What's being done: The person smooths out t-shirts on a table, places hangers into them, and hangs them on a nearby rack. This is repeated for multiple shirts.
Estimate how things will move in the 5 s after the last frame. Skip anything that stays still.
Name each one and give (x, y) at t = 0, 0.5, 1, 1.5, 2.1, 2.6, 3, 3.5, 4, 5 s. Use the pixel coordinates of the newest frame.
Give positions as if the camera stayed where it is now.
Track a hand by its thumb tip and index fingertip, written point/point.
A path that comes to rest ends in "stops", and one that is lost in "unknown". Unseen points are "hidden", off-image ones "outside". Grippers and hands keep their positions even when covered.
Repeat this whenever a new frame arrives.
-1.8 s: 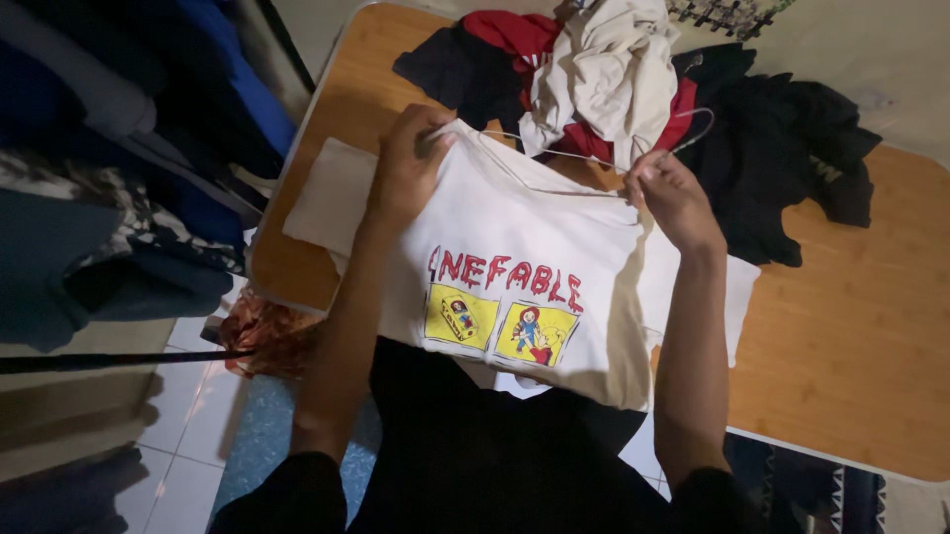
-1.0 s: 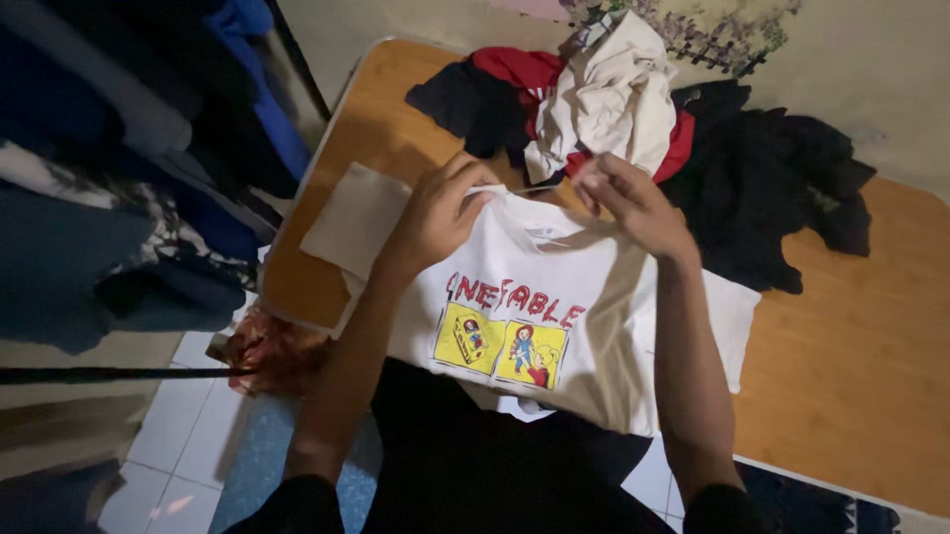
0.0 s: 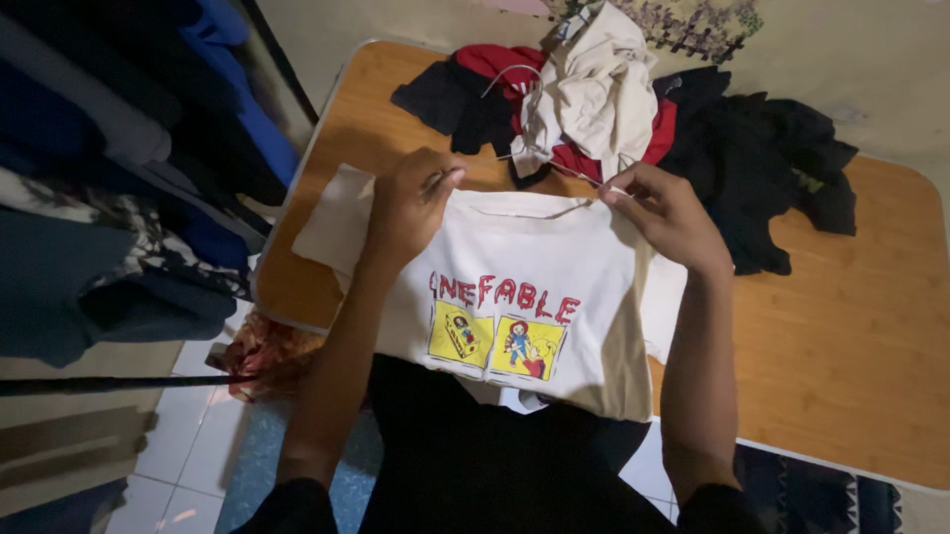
white INEFABLE t-shirt: (512, 300) (511, 297) (513, 295) (525, 290) (528, 298) (510, 292) (504, 253) (488, 157) (405, 35) outside
thin wire hanger: (531, 157) (553, 147) (564, 142) (584, 131) (600, 136) (592, 124) (598, 80) outside outside outside
left hand: (459, 174)/(455, 169) (446, 187)/(429, 166) (431, 197)/(416, 176) (384, 233)/(372, 203) (374, 236)/(356, 220) (402, 273)/(393, 258) (401, 241)/(389, 224) (365, 150)/(325, 122) (355, 115)/(297, 76) (366, 123)/(312, 83)
right hand: (607, 199)/(610, 197) (632, 194)/(632, 192) (646, 187)/(644, 186) (675, 181)/(675, 185) (697, 188)/(697, 189) (688, 175)/(688, 174) (687, 143)/(686, 140) (666, 31)/(661, 48) outside outside

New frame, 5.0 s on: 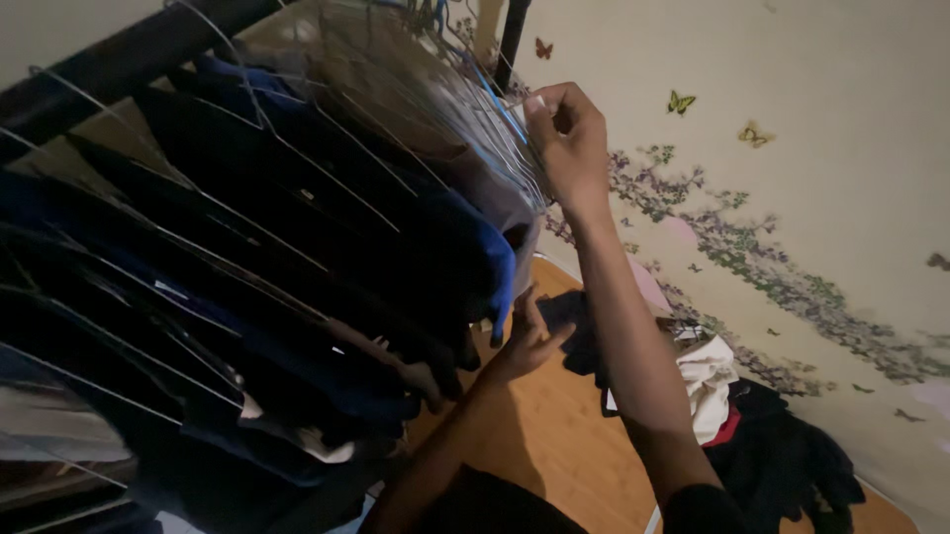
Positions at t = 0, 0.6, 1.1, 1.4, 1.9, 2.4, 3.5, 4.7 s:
white INEFABLE t-shirt: (497, 126) (513, 267) stops
cream SPAK 2013 t-shirt: (701, 383) (701, 383) (701, 383) (701, 383) (703, 390) (707, 416) outside outside
left hand: (569, 328)/(544, 286) (575, 349)/(559, 312) (606, 412)/(593, 384) (644, 436)/(635, 411) (684, 406)/(684, 383) (669, 443)/(673, 442) (668, 515)/(671, 515) outside
right hand: (531, 102)/(530, 110) (577, 215)/(586, 200) (682, 414)/(689, 405) (710, 461)/(721, 453) (693, 440)/(710, 441) (662, 503)/(670, 499) outside outside

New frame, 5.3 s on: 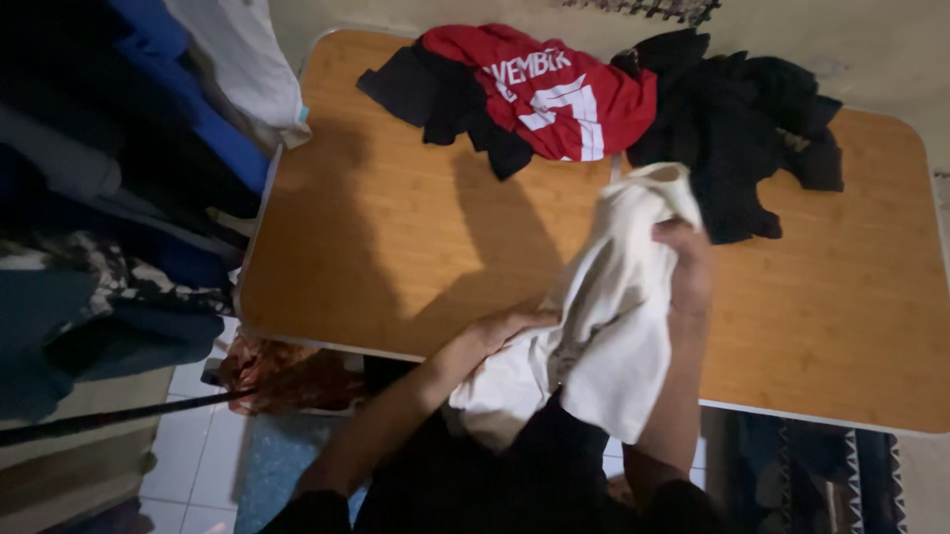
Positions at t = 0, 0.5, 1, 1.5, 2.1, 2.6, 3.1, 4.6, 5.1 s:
cream SPAK 2013 t-shirt: (594, 319) (519, 272) (523, 391) (486, 245) (490, 264) (492, 274) (469, 262) stops
left hand: (556, 328)/(566, 300) (435, 272)/(419, 243) (395, 310)/(402, 253) (459, 269)/(433, 236) (429, 316)/(420, 318) (417, 285)/(403, 263) (388, 232)/(354, 199) (439, 234)/(415, 199) (432, 229)/(408, 194)
right hand: (662, 234)/(655, 210) (698, 233)/(680, 202) (678, 302)/(664, 289) (528, 269)/(543, 239) (601, 301)/(603, 295) (573, 276)/(584, 248) (548, 245)/(569, 208) (547, 250)/(559, 217) (542, 242)/(554, 208)

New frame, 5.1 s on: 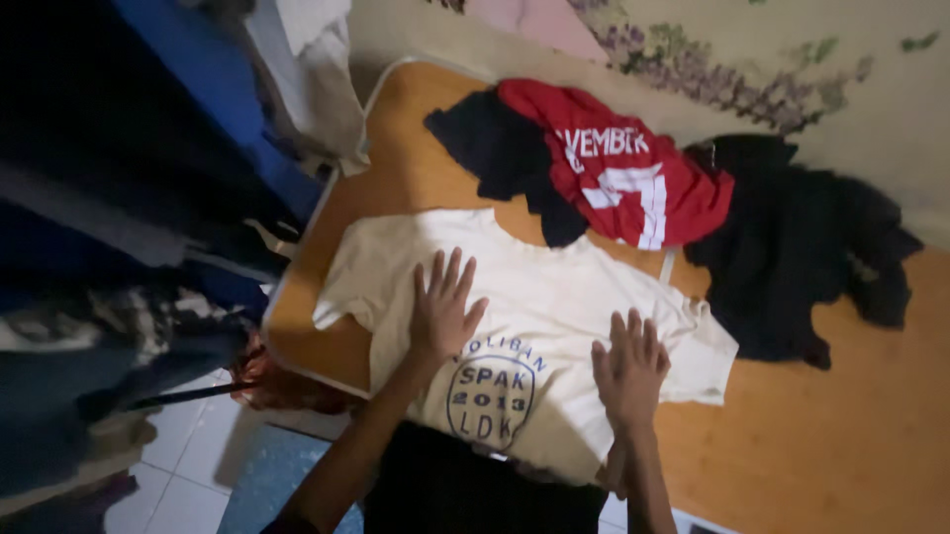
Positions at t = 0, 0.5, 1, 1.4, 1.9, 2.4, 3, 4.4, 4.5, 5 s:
thin wire hanger: hidden hidden hidden hidden outside hidden (411, 175) (502, 358) (519, 356) (581, 291)
left hand: (486, 301)/(470, 260) (482, 306)/(476, 262) (460, 309)/(463, 277) (312, 260)/(297, 222) (312, 282)/(295, 244) (302, 277)/(293, 224) (396, 272)/(394, 215) (404, 360)/(458, 359) (419, 351)/(455, 348) (463, 290)/(464, 285)
right hand: (595, 347)/(618, 315) (587, 337)/(612, 305) (507, 269)/(516, 237) outside outside outside (507, 295)/(506, 289) (547, 409)/(535, 408) (571, 411)/(556, 404) (616, 333)/(611, 321)

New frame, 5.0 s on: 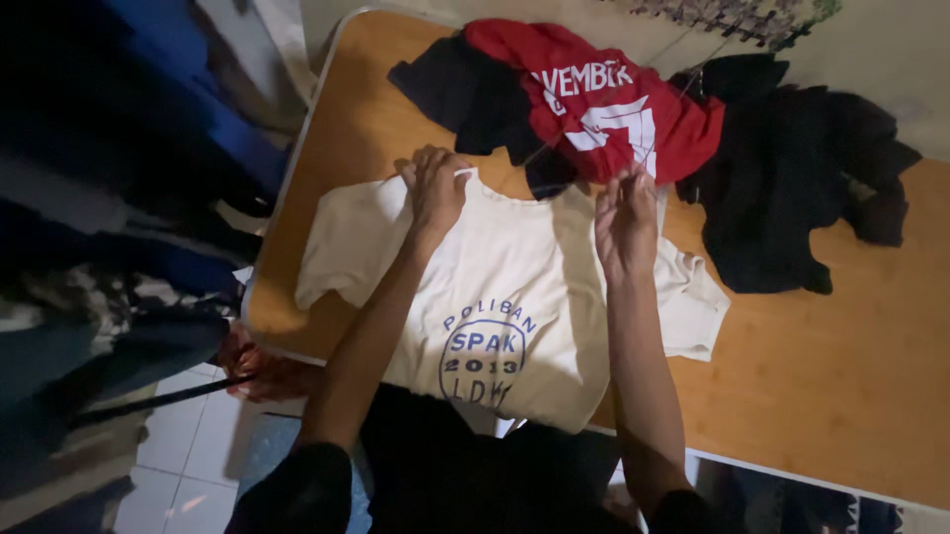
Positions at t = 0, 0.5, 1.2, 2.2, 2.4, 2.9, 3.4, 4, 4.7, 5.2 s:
cream SPAK 2013 t-shirt: (505, 297) (499, 287) (489, 303) (499, 326) (502, 339) (511, 361) (505, 368) (506, 406) (492, 473) (498, 429)
thin wire hanger: (601, 141) (587, 125) (594, 122) (562, 145) (573, 172) (586, 186) (591, 197) (587, 220) (533, 181) (511, 172)
left hand: (469, 174)/(468, 167) (471, 176)/(467, 169) (468, 173)/(463, 166) (463, 159)/(460, 156) (452, 158)/(450, 155) (457, 174)/(457, 170) (463, 185)/(464, 182) (491, 214)/(484, 205) (465, 193)/(456, 190) (481, 175)/(482, 166)
right hand: (645, 180)/(638, 169) (655, 143)/(645, 132) (665, 145)/(658, 132) (616, 155)/(603, 163) (640, 180)/(629, 190) (654, 199)/(641, 205) (658, 215)/(648, 218) (632, 229)/(627, 227) (588, 225)/(596, 202) (628, 234)/(637, 213)

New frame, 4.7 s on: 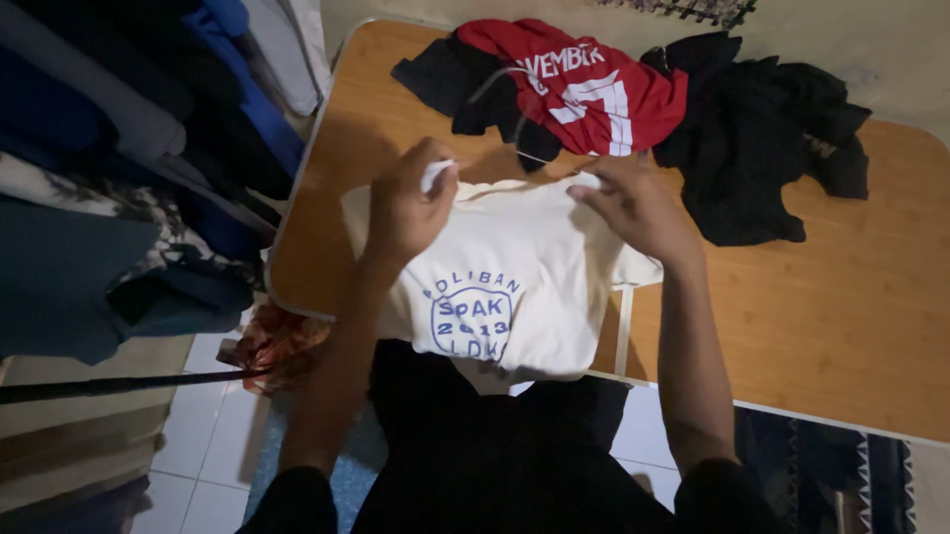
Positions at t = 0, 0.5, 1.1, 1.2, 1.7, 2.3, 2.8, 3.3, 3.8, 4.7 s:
cream SPAK 2013 t-shirt: (497, 276) (500, 276) (513, 257) (519, 249) (504, 232) (500, 283) (481, 285) (479, 271) (452, 295) (370, 325)
thin wire hanger: (520, 154) (500, 147) (561, 113) (577, 106) (595, 79) (526, 167) (507, 168) (564, 120) (524, 164) (383, 205)
left hand: (457, 167)/(448, 165) (471, 149)/(472, 142) (464, 180)/(402, 121) (443, 208)/(354, 153) (395, 210)/(382, 200) (426, 214)/(418, 198) (396, 210)/(394, 198) (382, 251)/(370, 213) (354, 323)/(331, 277) (295, 372)/(294, 334)
right hand: (573, 194)/(580, 173) (610, 201)/(618, 182) (656, 169)/(652, 168) (685, 161)/(684, 166) (687, 151)/(685, 159) (625, 198)/(624, 197) (610, 215)/(609, 202) (665, 193)/(660, 198) (651, 210)/(641, 208) (553, 216)/(548, 214)

